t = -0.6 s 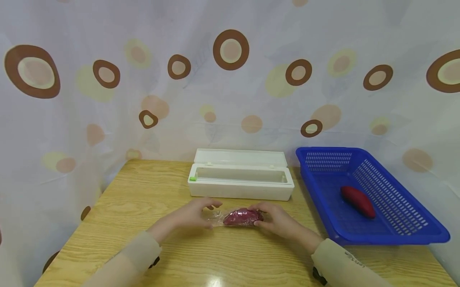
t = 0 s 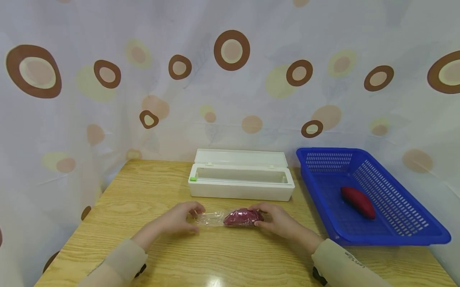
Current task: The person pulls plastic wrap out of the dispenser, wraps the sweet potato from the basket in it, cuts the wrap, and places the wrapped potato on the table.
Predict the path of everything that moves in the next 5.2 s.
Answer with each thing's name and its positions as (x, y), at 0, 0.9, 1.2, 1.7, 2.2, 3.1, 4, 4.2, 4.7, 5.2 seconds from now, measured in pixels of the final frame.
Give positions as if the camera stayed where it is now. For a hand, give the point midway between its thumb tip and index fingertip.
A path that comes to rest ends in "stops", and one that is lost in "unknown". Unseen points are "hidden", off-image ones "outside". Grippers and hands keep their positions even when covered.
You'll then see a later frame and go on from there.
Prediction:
left hand: (211, 217) (215, 204) (224, 202) (237, 199) (246, 201) (253, 206) (240, 205) (241, 208) (247, 211) (247, 210)

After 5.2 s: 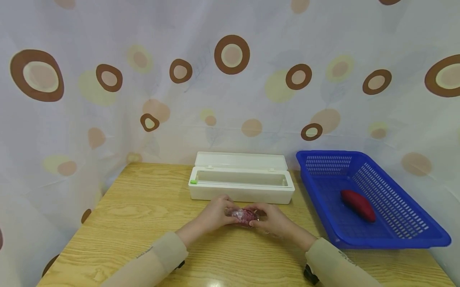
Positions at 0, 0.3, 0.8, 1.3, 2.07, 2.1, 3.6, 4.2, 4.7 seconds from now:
right hand: (255, 213) (254, 211) (264, 210) (274, 216) (284, 224) (284, 225) (271, 207) (259, 209) (255, 209)

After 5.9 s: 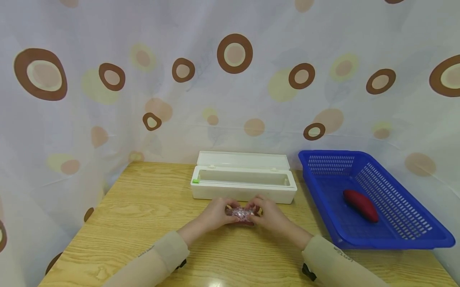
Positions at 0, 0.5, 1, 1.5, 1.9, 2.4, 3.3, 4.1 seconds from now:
left hand: (248, 210) (245, 210) (239, 213) stops

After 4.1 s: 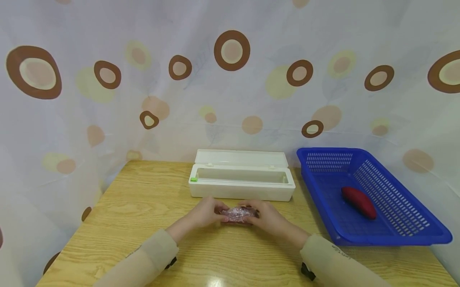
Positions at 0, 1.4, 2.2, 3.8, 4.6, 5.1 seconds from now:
sweet potato wrapped in plastic: (238, 214) (240, 209) (217, 188) hidden (169, 193) (163, 194)
left hand: (238, 212) (235, 205) (209, 183) unknown
right hand: (248, 208) (260, 203) (288, 180) (323, 157) (295, 159) (285, 171)

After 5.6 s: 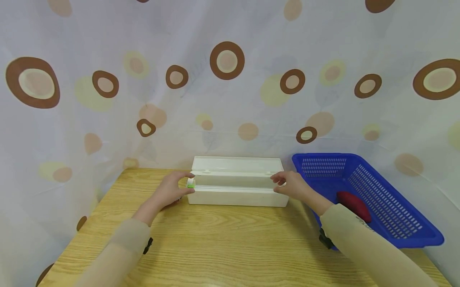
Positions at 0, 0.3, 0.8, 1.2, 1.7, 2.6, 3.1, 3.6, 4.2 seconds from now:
clear plastic wrap sheet: hidden hidden (239, 188) (239, 188) (239, 187) (239, 186) (240, 182) (240, 180) (240, 176)
left hand: (204, 181) (213, 185) (215, 188) (215, 186) (215, 185) (215, 182) (215, 179) (215, 174) (215, 167)
right hand: (279, 183) (280, 185) (280, 187) (280, 187) (279, 186) (279, 185) (279, 180) (281, 175) (283, 170)

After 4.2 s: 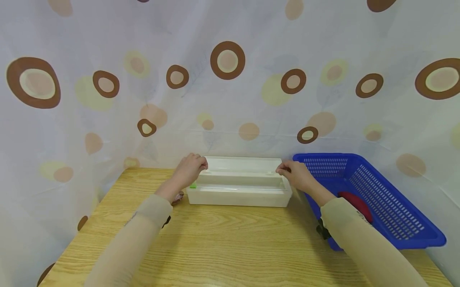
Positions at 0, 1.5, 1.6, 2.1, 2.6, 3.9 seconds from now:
clear plastic wrap sheet: (241, 176) (241, 170) (241, 169) (241, 165) (241, 162) (241, 158)
left hand: (216, 167) (213, 154) (213, 153) (214, 147) (214, 141) (212, 131)
right hand: (283, 170) (285, 156) (285, 155) (288, 150) (289, 144) (290, 135)

